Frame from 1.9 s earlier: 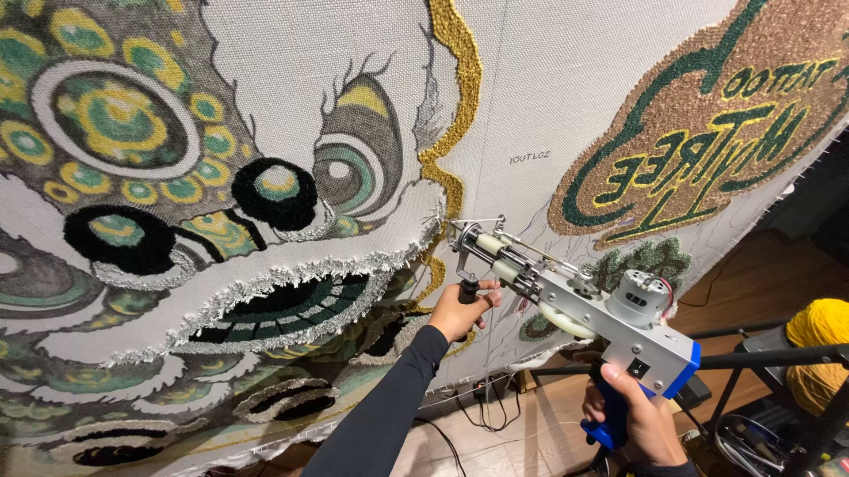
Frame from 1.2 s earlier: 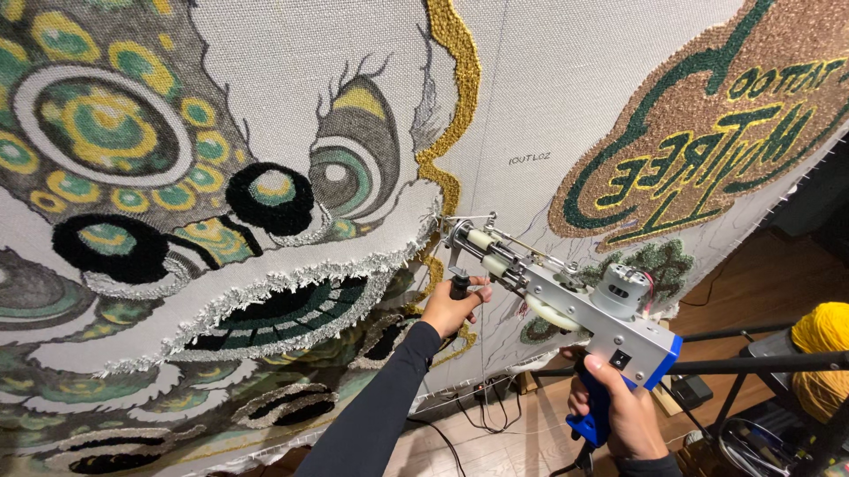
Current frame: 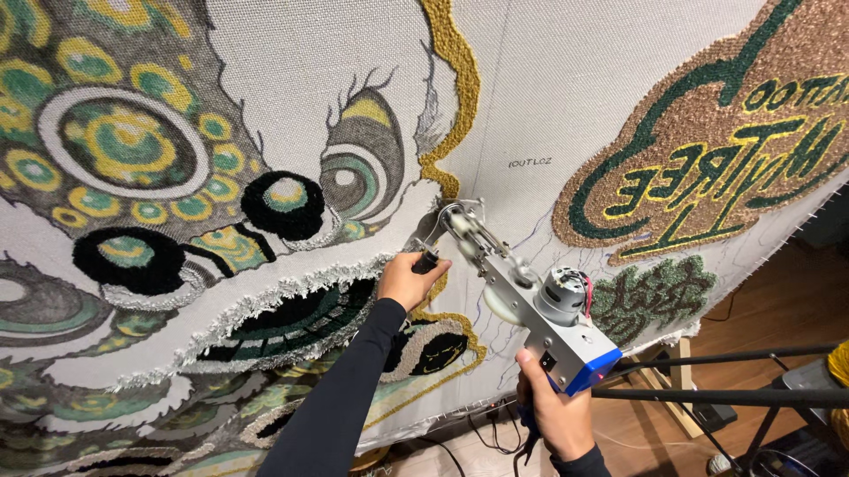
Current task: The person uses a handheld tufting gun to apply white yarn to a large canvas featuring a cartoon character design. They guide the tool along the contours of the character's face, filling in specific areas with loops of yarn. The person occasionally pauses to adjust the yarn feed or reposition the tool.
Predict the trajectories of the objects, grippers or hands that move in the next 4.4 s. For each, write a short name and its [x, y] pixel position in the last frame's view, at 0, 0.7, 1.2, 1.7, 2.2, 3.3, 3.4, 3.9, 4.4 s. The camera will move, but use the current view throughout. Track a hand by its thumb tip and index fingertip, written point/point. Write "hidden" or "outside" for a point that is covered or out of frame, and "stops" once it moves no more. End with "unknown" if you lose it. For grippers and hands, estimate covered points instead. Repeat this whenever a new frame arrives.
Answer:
silver and blue tufting gun: [533, 306] [539, 302] [598, 314] [681, 315] [571, 306] [371, 353] [382, 358] [481, 304] [587, 303]
white yarn strand: [464, 421] [464, 421] [464, 421] [464, 421] [562, 392] [472, 274] [487, 323] outside [469, 388]
left hand: [450, 265]/[436, 268] [458, 257]/[447, 267] [513, 284]/[502, 274] [555, 294]/[562, 306] [461, 309]/[468, 301] [307, 356]/[309, 362] [316, 350]/[320, 350] [384, 313]/[385, 317] [483, 317]/[491, 320]
right hand: [523, 357]/[528, 372] [527, 360]/[536, 351] [612, 380]/[618, 383] [738, 373]/[678, 333] [653, 472]/[674, 469] [472, 258]/[467, 269] [486, 303]/[496, 311] [568, 324]/[545, 296] [658, 349]/[624, 359]

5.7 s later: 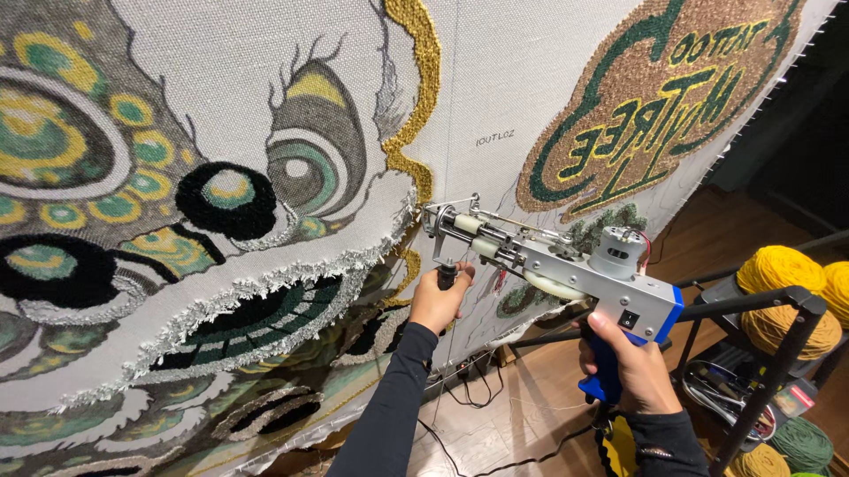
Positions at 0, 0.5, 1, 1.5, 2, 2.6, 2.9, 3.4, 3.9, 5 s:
silver and blue tufting gun: [570, 280] [560, 273] [517, 267] [489, 278] [487, 270] [486, 270] [487, 269] [490, 268] [513, 263] [564, 272]
left hand: [470, 272]/[469, 270] [465, 265]/[464, 268] [427, 250]/[418, 262] [400, 244]/[377, 259] [401, 237]/[381, 250] [399, 237]/[380, 255] [400, 233]/[379, 250] [401, 232]/[380, 251] [427, 236]/[418, 239] [469, 262]/[467, 259]
right hand: [594, 317]/[582, 322] [580, 310]/[573, 316] [519, 305]/[526, 302] [477, 326]/[480, 340] [475, 321]/[481, 337] [474, 319]/[479, 337] [476, 317]/[479, 333] [477, 318]/[481, 336] [513, 321]/[519, 323] [590, 330]/[583, 336]

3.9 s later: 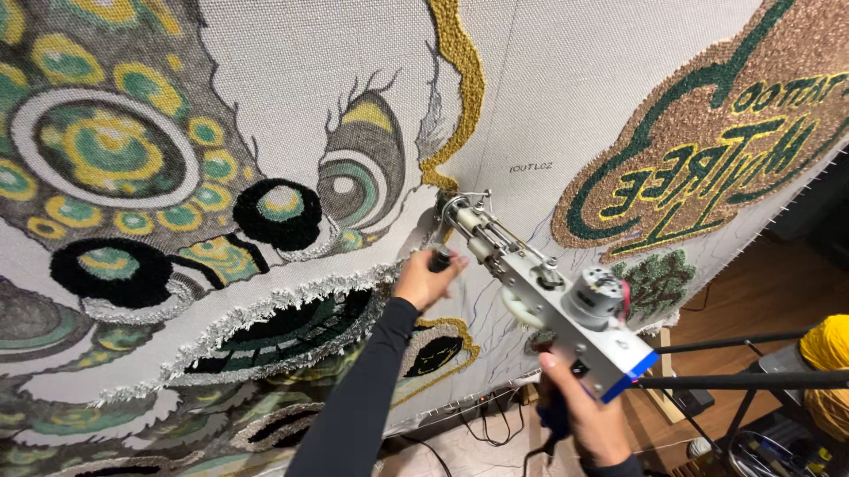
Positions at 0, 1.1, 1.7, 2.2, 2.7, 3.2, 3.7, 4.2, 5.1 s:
silver and blue tufting gun: [552, 299] [606, 317] [616, 323] [610, 330] [605, 340] [546, 345] [518, 359] [581, 357] [584, 344]
left hand: [466, 260]/[455, 262] [506, 293]/[503, 288] [507, 298]/[503, 292] [505, 315]/[495, 316] [500, 326]/[489, 328] [438, 345]/[445, 336] [415, 355]/[417, 350] [473, 327]/[474, 322] [482, 319]/[481, 312]
right hand: [548, 362]/[554, 364] [631, 383]/[622, 389] [642, 388]/[631, 388] [643, 393]/[627, 392] [636, 404]/[609, 398] [594, 406]/[553, 409] [557, 426]/[527, 422] [609, 432]/[603, 429] [611, 411]/[607, 406]

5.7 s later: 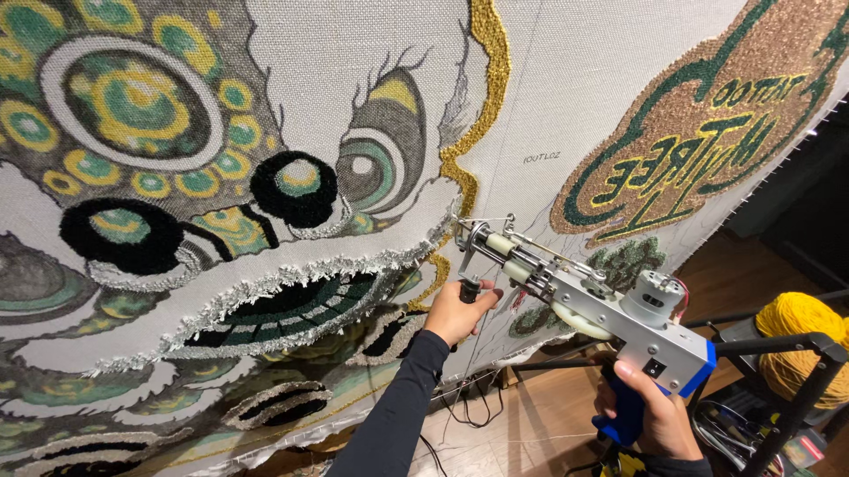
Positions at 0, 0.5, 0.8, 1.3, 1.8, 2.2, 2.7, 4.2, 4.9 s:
silver and blue tufting gun: [594, 310] [591, 303] [604, 300] [599, 298] [593, 295] [604, 300] [571, 303] [102, 458] outside
white yarn strand: [467, 371] [467, 371] [467, 371] [467, 371] [467, 371] [467, 371] [467, 371] [531, 412] outside
left hand: [498, 294]/[493, 291] [495, 286]/[491, 282] [502, 281]/[496, 279] [498, 281]/[493, 279] [487, 281]/[488, 286] [495, 288]/[493, 295] [457, 316]/[462, 315] outside outside
right hand: [621, 365]/[606, 360] [617, 358]/[606, 354] [629, 360]/[618, 355] [623, 355]/[612, 355] [618, 354]/[604, 354] [631, 358]/[614, 351] [631, 352]/[579, 364] [673, 374]/[684, 379] unknown

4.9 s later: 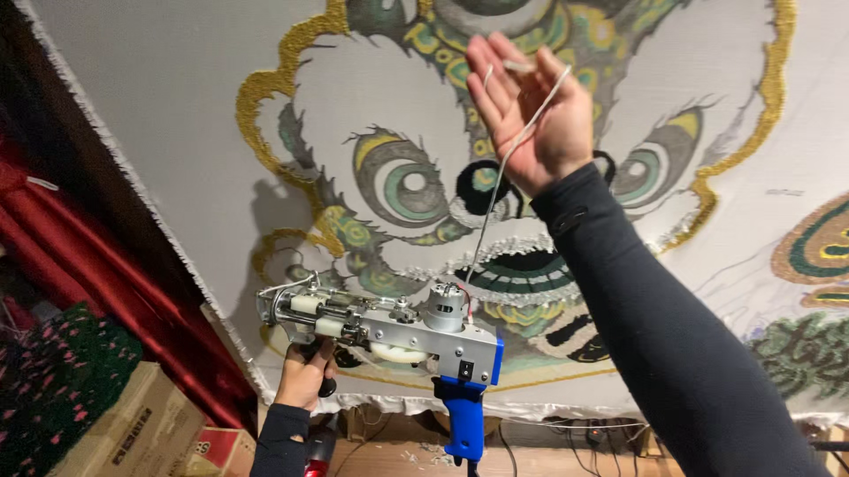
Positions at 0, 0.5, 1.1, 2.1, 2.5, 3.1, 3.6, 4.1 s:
silver and blue tufting gun: [405, 338] [349, 337] [328, 301] [429, 294] [415, 305] [411, 303] [408, 304] [403, 301]
white yarn strand: [504, 166] [337, 98] [431, 293] [313, 289] stops
left hand: [332, 342]/[332, 351] [276, 352]/[273, 352] [258, 309]/[256, 307] [374, 281]/[370, 293] [365, 291]/[370, 294] [363, 291]/[357, 299] [360, 290]/[355, 297] [358, 288]/[352, 293]
right hand: [546, 50]/[496, 37] [324, 7]/[285, 12] [456, 267]/[451, 245] [437, 332]/[431, 347] [408, 337]/[409, 348] [403, 334]/[404, 344] [404, 339]/[402, 348] [397, 333]/[396, 345]

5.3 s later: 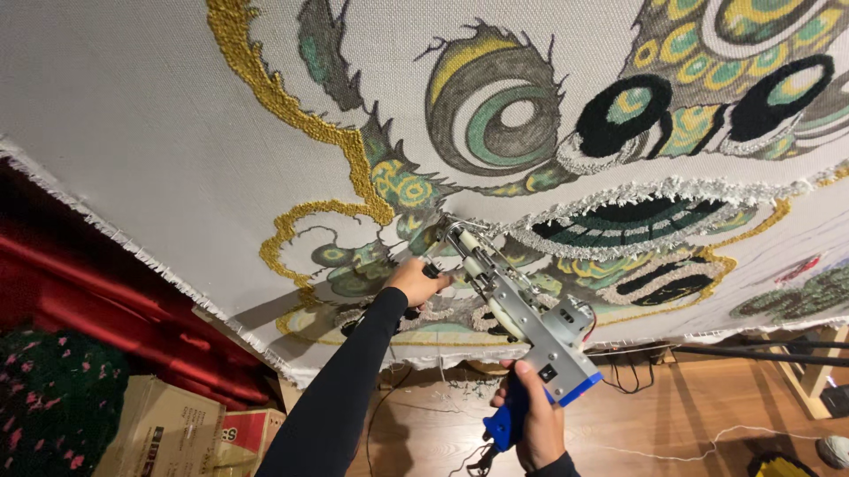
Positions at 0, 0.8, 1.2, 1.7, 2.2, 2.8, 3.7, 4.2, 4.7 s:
silver and blue tufting gun: [524, 318] [516, 293] [528, 299] [563, 306] [589, 326] [569, 336] [549, 319] [523, 295] [529, 289]
left hand: [448, 279]/[434, 289] [448, 254]/[430, 271] [460, 254]/[440, 270] [482, 270]/[473, 271] [509, 291]/[508, 288] [494, 309]/[487, 313] [476, 294]/[470, 294] [452, 264]/[445, 274] [457, 255]/[442, 271]
right hand: [523, 365]/[503, 366] [513, 341]/[498, 346] [521, 345]/[518, 352] [565, 358]/[561, 362] [619, 392]/[590, 374] [592, 394]/[561, 385] [568, 374]/[538, 369] [528, 344]/[506, 351] [532, 338]/[510, 345]

